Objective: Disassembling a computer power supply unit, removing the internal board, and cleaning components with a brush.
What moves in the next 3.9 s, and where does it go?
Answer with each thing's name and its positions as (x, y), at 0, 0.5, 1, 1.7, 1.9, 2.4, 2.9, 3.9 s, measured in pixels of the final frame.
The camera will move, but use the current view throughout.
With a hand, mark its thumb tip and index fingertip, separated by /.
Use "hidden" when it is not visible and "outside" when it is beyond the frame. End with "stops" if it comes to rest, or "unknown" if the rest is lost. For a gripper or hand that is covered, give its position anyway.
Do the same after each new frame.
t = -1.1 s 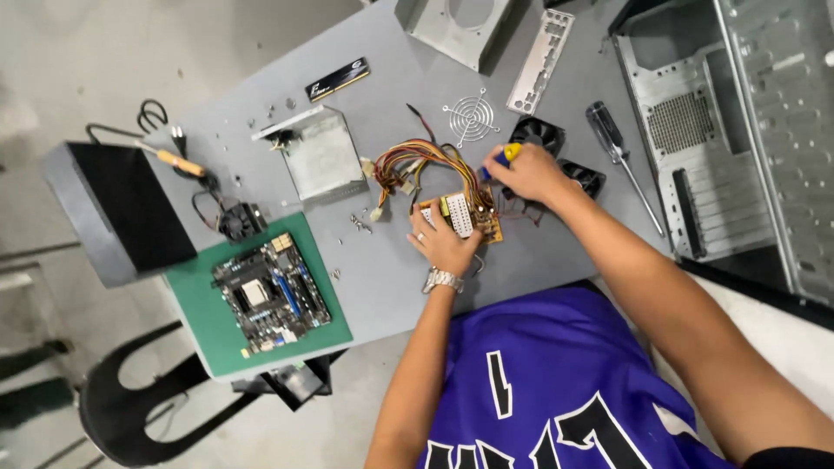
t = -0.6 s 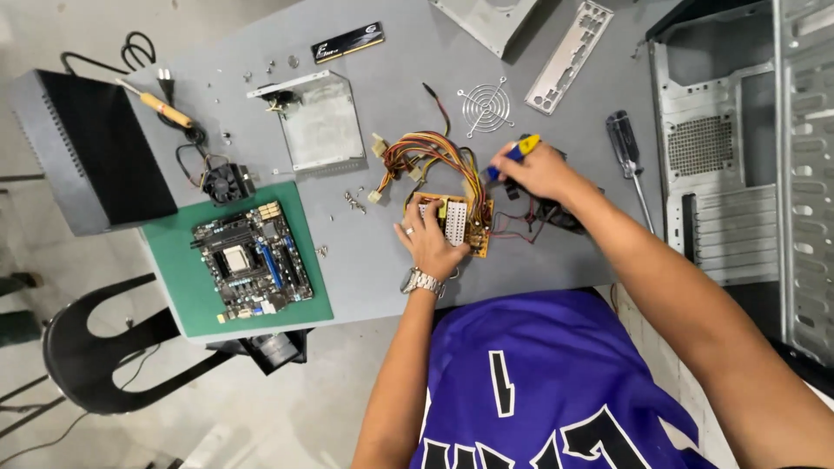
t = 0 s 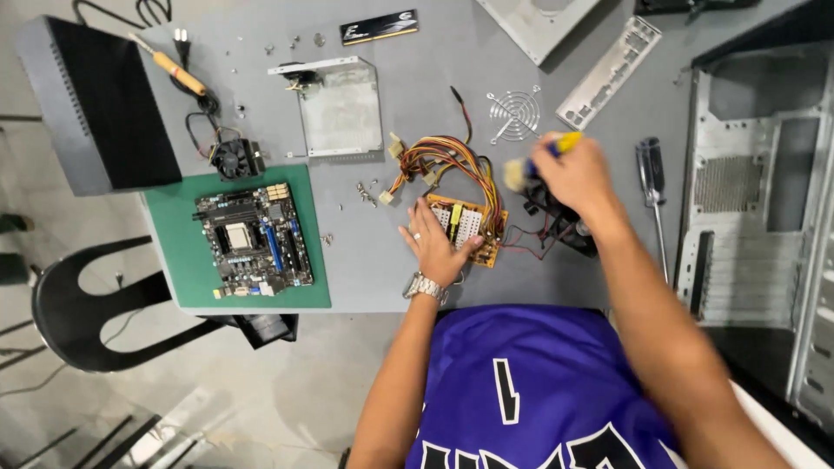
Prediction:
yellow and blue handled brush: (545, 156) (459, 180) (437, 186) (467, 183) (465, 198) (467, 245) (466, 270) (509, 277)
left hand: (485, 238)/(421, 200) (483, 239)/(421, 203) (484, 240)/(419, 220) (482, 237)/(423, 221) (482, 236)/(423, 221) (476, 240)/(430, 220) (462, 237)/(427, 220) (485, 247)/(424, 223)
right hand: (529, 149)/(529, 157) (448, 177)/(457, 182) (424, 190)/(437, 195) (456, 184)/(460, 183) (456, 194)/(462, 196) (450, 242)/(453, 238) (455, 266)/(456, 260) (499, 270)/(502, 264)

